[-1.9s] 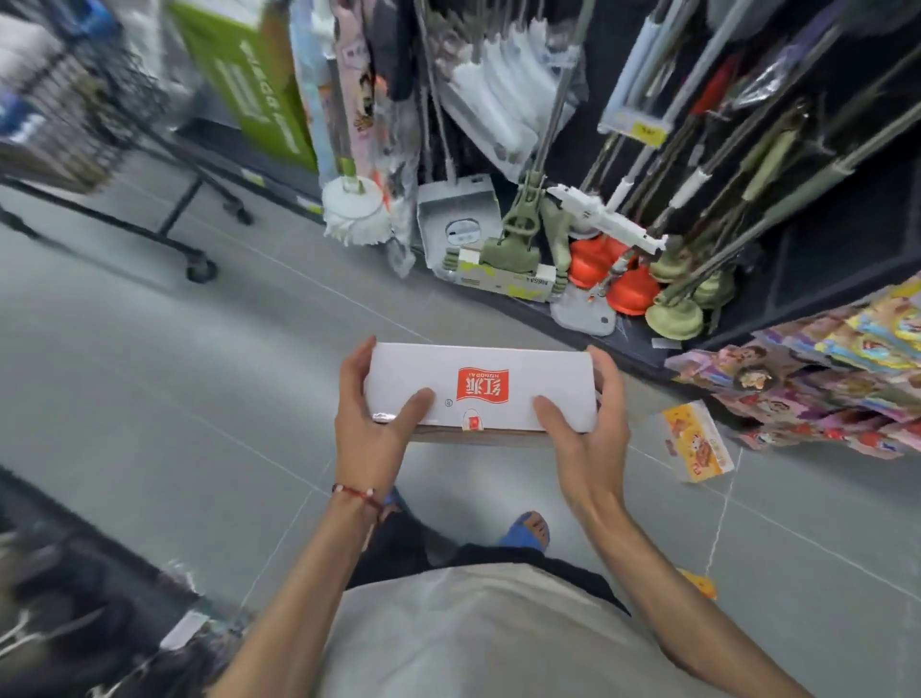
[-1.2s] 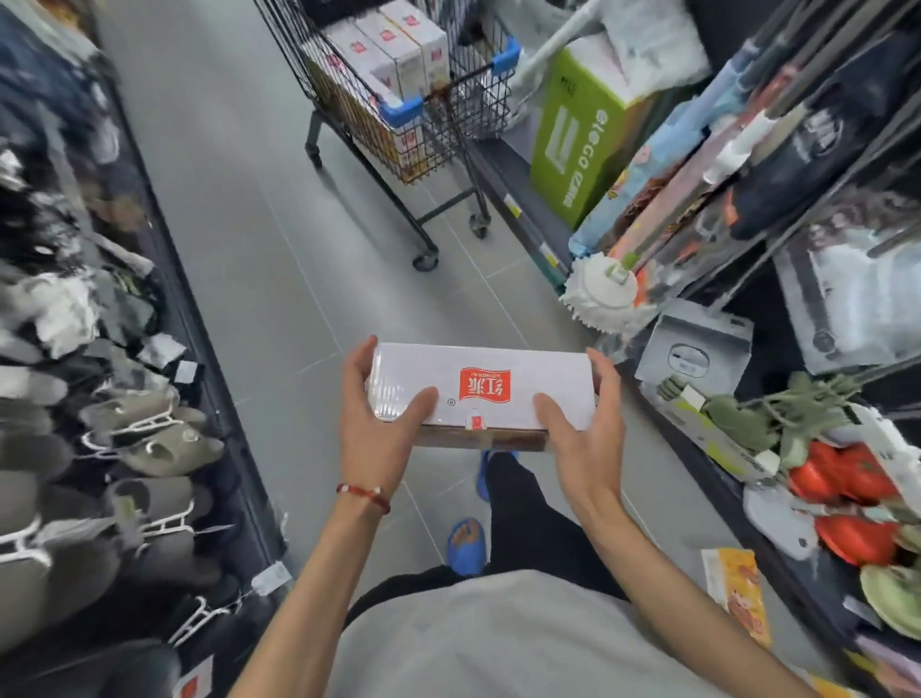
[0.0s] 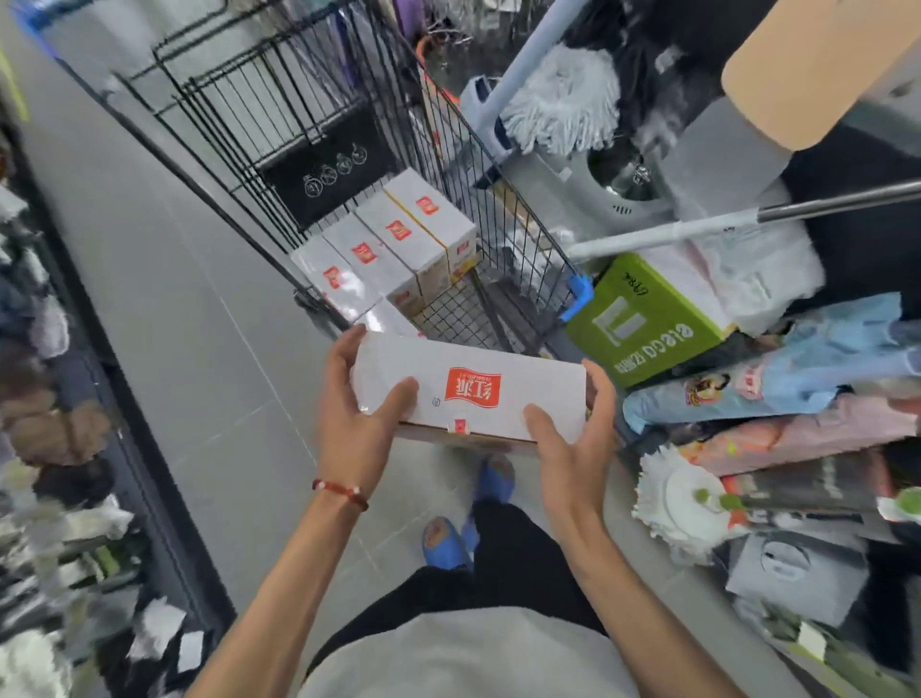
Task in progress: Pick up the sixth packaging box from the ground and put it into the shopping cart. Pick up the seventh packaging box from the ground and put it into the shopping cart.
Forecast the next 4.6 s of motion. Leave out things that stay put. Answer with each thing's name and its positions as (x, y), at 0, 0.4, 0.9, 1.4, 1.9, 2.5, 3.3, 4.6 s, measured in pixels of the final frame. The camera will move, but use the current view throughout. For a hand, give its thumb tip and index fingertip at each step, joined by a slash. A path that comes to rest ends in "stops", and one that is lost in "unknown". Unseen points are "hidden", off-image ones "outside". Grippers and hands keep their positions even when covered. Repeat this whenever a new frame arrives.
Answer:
white and orange snack box: (469, 391) (471, 263) (470, 255) (455, 301) (441, 316) (431, 320) (427, 310) hidden
left hand: (412, 383)/(367, 334) (424, 244)/(395, 200) (443, 236)/(440, 198) (435, 282)/(432, 256) (419, 300)/(419, 273) (404, 309)/(395, 263) (403, 321)/(400, 284) outside
right hand: (532, 412)/(583, 363) (513, 304)/(565, 270) (488, 296)/(537, 281) (463, 332)/(512, 332) (450, 330)/(496, 339) (436, 339)/(494, 347) (458, 397)/(469, 384) outside

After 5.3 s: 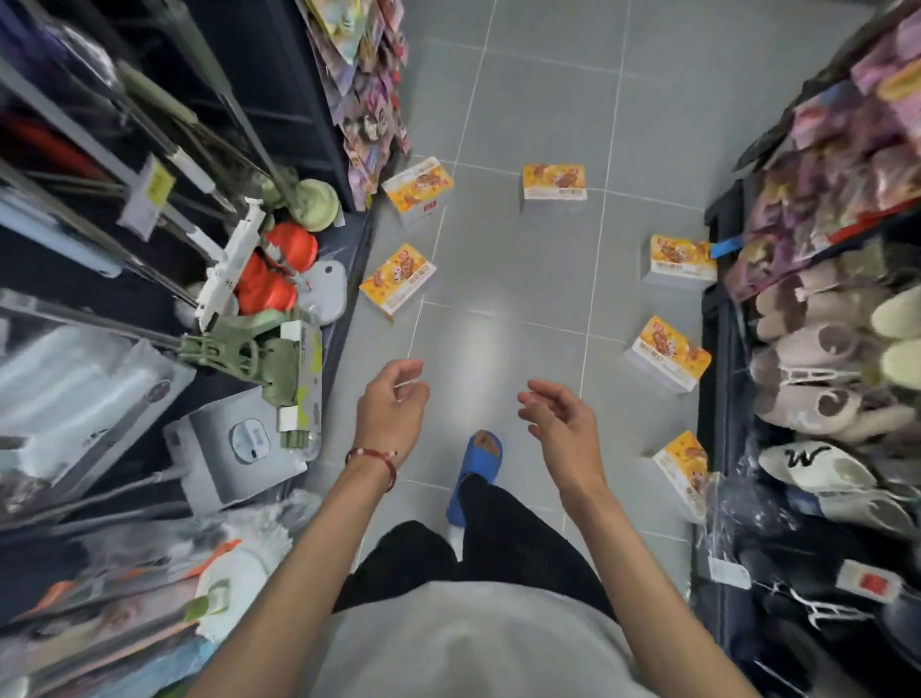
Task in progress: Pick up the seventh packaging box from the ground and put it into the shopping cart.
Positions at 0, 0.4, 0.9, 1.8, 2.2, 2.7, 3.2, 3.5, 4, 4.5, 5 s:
white and orange snack box: (397, 279) (397, 279) (397, 279) (397, 279) (397, 279) (399, 282) (407, 286) (416, 269) (426, 230) (441, 244) (476, 419)
left hand: (420, 384)/(423, 364) (438, 220)/(440, 208) (396, 134)/(398, 122) (381, 210)/(376, 203) (390, 261)/(390, 268) (375, 278)/(364, 298) (377, 283)/(379, 302) (375, 269)/(381, 289) (378, 235)/(393, 264) (425, 272)/(445, 314) (497, 519)/(491, 531)
right hand: (533, 406)/(527, 388) (519, 230)/(511, 213) (469, 100)/(460, 92) (428, 171)/(421, 173) (428, 230)/(424, 230) (405, 254)/(410, 254) (405, 255)/(413, 257) (409, 232)/(419, 232) (400, 177)/(414, 178) (383, 180)/(386, 175) (411, 362)/(360, 363)

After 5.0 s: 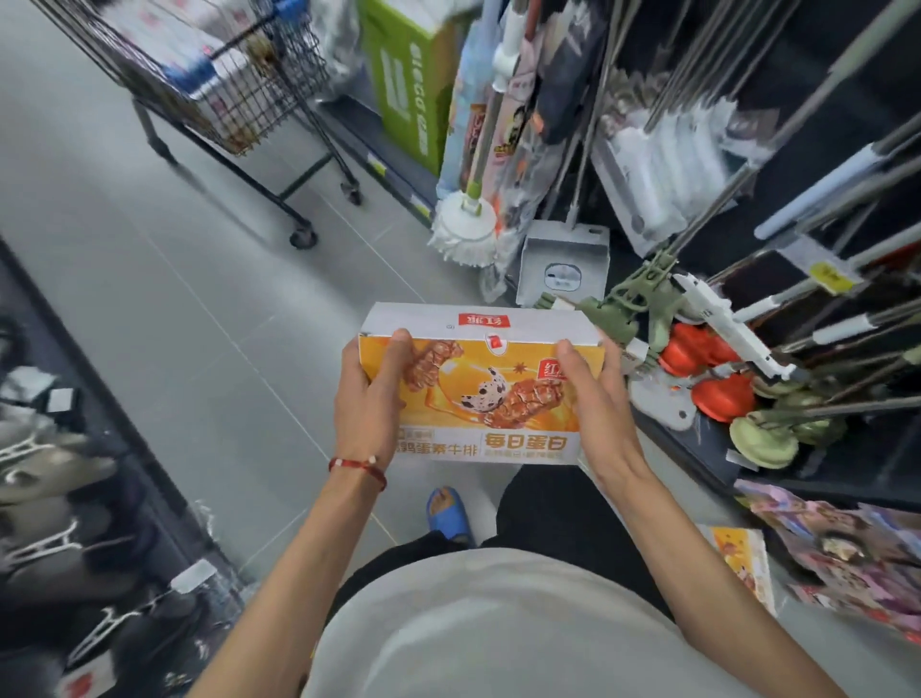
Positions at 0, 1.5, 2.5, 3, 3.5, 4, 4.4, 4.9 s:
white and orange snack box: (479, 384) outside outside outside (229, 19) (233, 33) stops
left hand: (407, 329)/(398, 336) outside outside outside (213, 7)/(217, 14) (217, 26)/(205, 10) (213, 26)/(204, 6) outside
right hand: (559, 343)/(580, 324) outside outside outside (244, 26)/(274, 33) (243, 43)/(276, 51) (239, 40)/(270, 47) (200, 10)/(207, 2)

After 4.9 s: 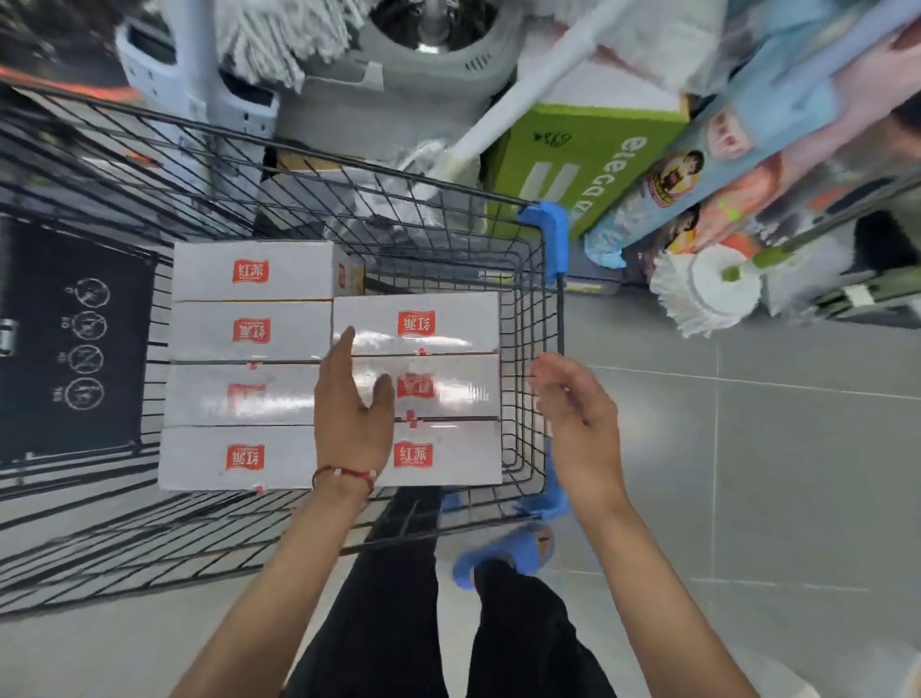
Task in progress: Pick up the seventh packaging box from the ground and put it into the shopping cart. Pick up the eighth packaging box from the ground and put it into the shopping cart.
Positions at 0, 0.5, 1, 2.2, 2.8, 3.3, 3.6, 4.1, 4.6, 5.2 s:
left hand: (381, 375)/(347, 330) (723, 528)/(707, 444) outside outside outside outside outside outside outside outside
right hand: (542, 383)/(534, 361) (879, 606)/(893, 586) outside outside outside outside outside outside outside outside

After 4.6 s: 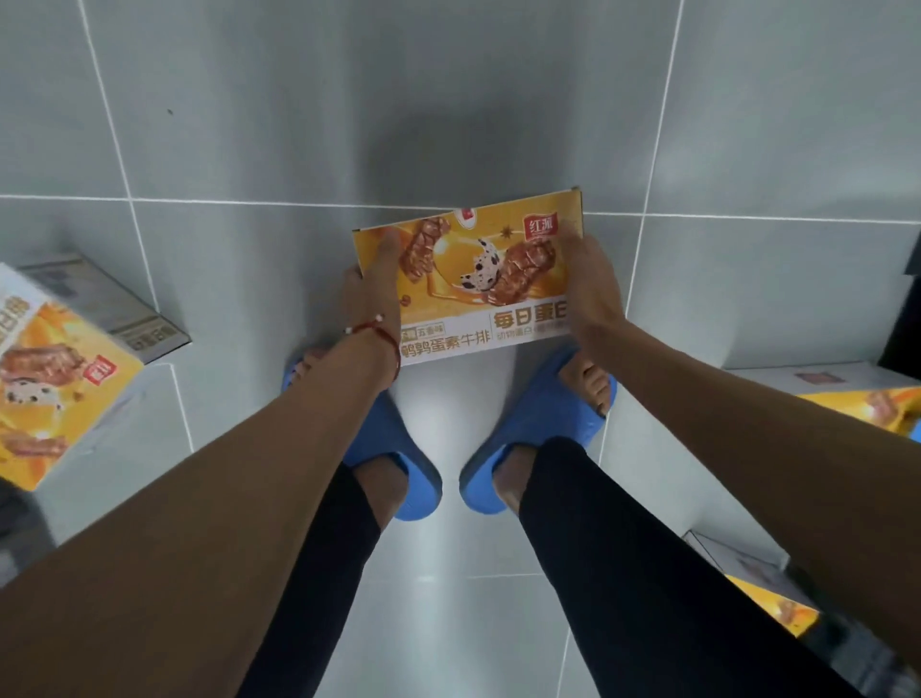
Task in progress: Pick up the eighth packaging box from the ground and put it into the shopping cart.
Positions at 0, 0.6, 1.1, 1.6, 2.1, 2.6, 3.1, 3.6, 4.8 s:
white and orange snack box: (472, 276) (448, 356) hidden hidden hidden hidden hidden hidden outside
left hand: (401, 224)/(414, 268) (324, 284)/(350, 321) unknown
right hand: (564, 223)/(544, 245) (566, 274)/(564, 289) unknown

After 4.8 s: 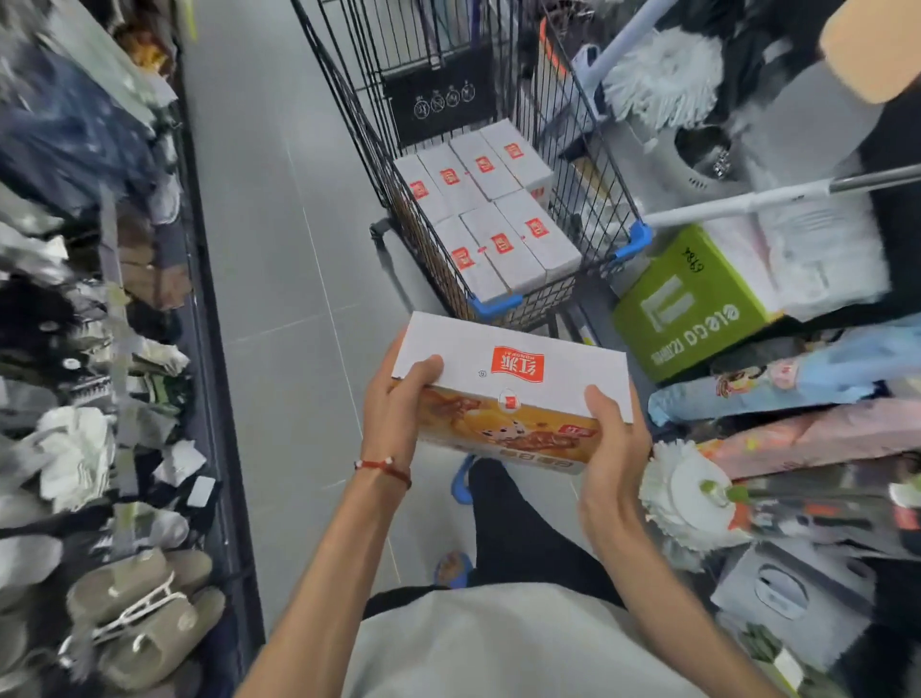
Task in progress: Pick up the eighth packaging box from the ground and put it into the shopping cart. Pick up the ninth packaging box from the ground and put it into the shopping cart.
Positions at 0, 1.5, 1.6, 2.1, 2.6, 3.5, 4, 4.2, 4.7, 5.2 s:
white and orange snack box: (511, 391) (588, 166) (587, 170) (576, 169) (588, 172) (574, 227) stops
left hand: (439, 360)/(433, 341) (561, 130)/(568, 127) (561, 134)/(568, 131) (548, 141)/(555, 137) (565, 143)/(566, 141) (550, 208)/(551, 184) (543, 209)/(562, 196) (532, 213)/(557, 211) (516, 277)/(537, 294) (459, 555)/(461, 596)
right hand: (590, 392)/(594, 368) (599, 191)/(634, 198) (598, 195)/(631, 202) (588, 194)/(625, 198) (605, 193)/(637, 196) (585, 245)/(610, 256) (573, 238)/(584, 242) (556, 229)/(568, 225) (479, 342)/(497, 348) (405, 593)/(424, 603)

